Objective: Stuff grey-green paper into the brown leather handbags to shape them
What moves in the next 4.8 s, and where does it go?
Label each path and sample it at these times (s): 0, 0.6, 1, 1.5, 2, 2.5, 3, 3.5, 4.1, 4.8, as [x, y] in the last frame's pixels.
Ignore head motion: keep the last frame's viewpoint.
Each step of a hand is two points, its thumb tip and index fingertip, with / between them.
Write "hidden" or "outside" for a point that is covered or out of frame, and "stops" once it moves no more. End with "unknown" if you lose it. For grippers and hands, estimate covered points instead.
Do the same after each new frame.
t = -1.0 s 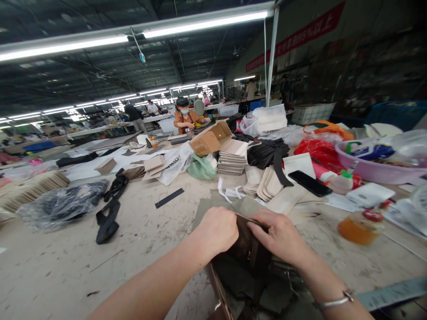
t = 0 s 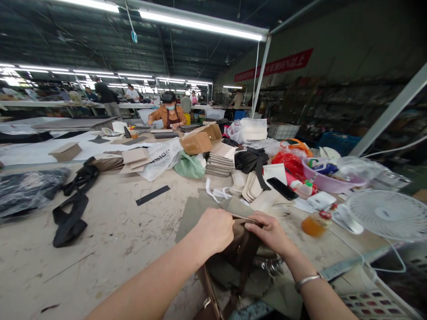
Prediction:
brown leather handbag: [234, 265] [234, 262] [236, 257] [241, 257] stops
left hand: [233, 222]/[227, 229] [232, 227]/[228, 236] [230, 225]/[230, 221] [238, 222]/[235, 220] [243, 226]/[241, 233] [239, 225]/[237, 232] [234, 220]/[231, 224] [234, 216]/[232, 220] [234, 217]/[231, 219] [226, 232]/[225, 224]
right hand: [246, 224]/[244, 225] [245, 222]/[242, 225] [244, 223]/[242, 223] [245, 225]/[244, 226] [245, 225]/[244, 225] [244, 226]/[245, 226] [248, 227]/[243, 222] [247, 221]/[246, 226] [243, 217]/[242, 226] [249, 220]/[253, 233]

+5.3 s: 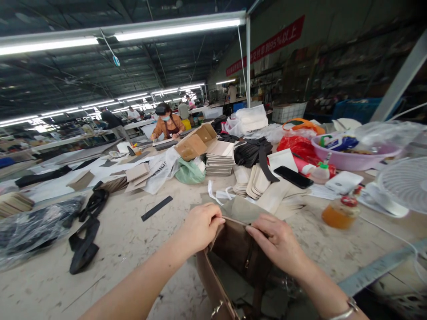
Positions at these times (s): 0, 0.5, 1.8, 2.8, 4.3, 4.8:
brown leather handbag: [239, 271] [237, 270] [235, 279] [229, 288] [253, 287] [252, 289]
left hand: [222, 219]/[220, 224] [222, 218]/[220, 222] [221, 219]/[218, 223] [218, 237]/[204, 204] [248, 248]/[248, 250] [246, 254]/[244, 256]
right hand: [250, 227]/[259, 242] [251, 227]/[256, 239] [243, 228]/[241, 226] [234, 227]/[243, 235] [274, 238]/[287, 253] [271, 256]/[265, 223]

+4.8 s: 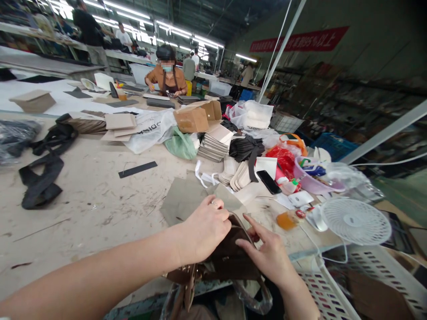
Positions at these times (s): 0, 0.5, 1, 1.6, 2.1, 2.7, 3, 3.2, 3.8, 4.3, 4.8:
brown leather handbag: [220, 258] [218, 261] [211, 259] [217, 255] [219, 254] [222, 254] [224, 253] [223, 252] [229, 251] [225, 251] [225, 251]
left hand: [225, 234]/[223, 235] [222, 226]/[222, 230] [224, 220]/[220, 218] [224, 217]/[222, 221] [228, 215]/[226, 216] [229, 221]/[226, 224] [230, 225]/[227, 226] [229, 224]/[226, 225] [228, 231]/[234, 224] [235, 212]/[232, 216] [234, 208]/[231, 212]
right hand: [241, 239]/[244, 214] [238, 239]/[239, 220] [231, 234]/[227, 226] [240, 230]/[234, 228] [238, 230]/[237, 233] [244, 227]/[241, 226] [241, 231]/[241, 214] [241, 229]/[238, 227] [241, 224]/[241, 230] stops

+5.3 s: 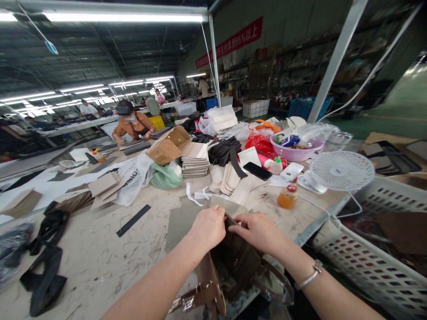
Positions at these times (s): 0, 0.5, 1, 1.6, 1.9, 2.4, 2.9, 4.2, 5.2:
left hand: [223, 217]/[222, 220] [221, 219]/[219, 224] [219, 217]/[219, 220] [220, 222]/[218, 209] [218, 231]/[218, 210] [215, 221]/[216, 215] [215, 217]/[218, 217] [216, 219]/[219, 219] [216, 222]/[220, 205]
right hand: [231, 226]/[239, 232] [231, 237]/[238, 232] [230, 230]/[240, 236] [232, 223]/[237, 229] [233, 224]/[237, 230] [226, 232]/[227, 225] [227, 227]/[229, 227] [231, 226]/[238, 233] [224, 220]/[231, 226]

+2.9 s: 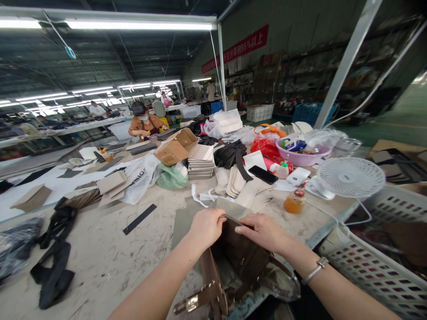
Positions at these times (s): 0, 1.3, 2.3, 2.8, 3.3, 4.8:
left hand: [224, 218]/[226, 218] [225, 221]/[228, 220] [225, 224]/[229, 206] [215, 223]/[218, 225] [214, 224]/[219, 223] [212, 224]/[214, 228]
right hand: [237, 229]/[237, 229] [240, 228]/[246, 235] [233, 221]/[239, 228] [225, 231]/[232, 228] [224, 221]/[230, 226] [221, 222]/[227, 226]

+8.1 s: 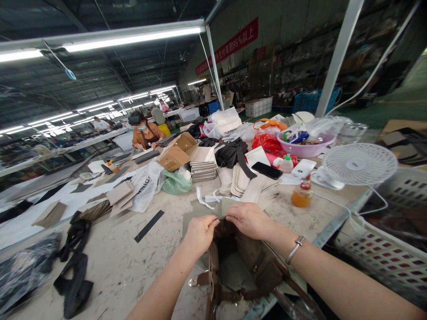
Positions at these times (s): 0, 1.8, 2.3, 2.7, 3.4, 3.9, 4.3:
brown leather handbag: [237, 265] [234, 267] [238, 264] [248, 262] stops
left hand: [216, 221]/[220, 225] [227, 221]/[230, 225] [221, 226]/[220, 215] [229, 218]/[228, 220] [228, 219]/[230, 218] [227, 216]/[229, 218] [226, 216]/[231, 215]
right hand: [228, 218]/[228, 221] [235, 230]/[232, 227] [238, 221]/[232, 224] [243, 219]/[243, 226] [244, 218]/[239, 222] [241, 218]/[237, 223] [241, 219]/[238, 226]

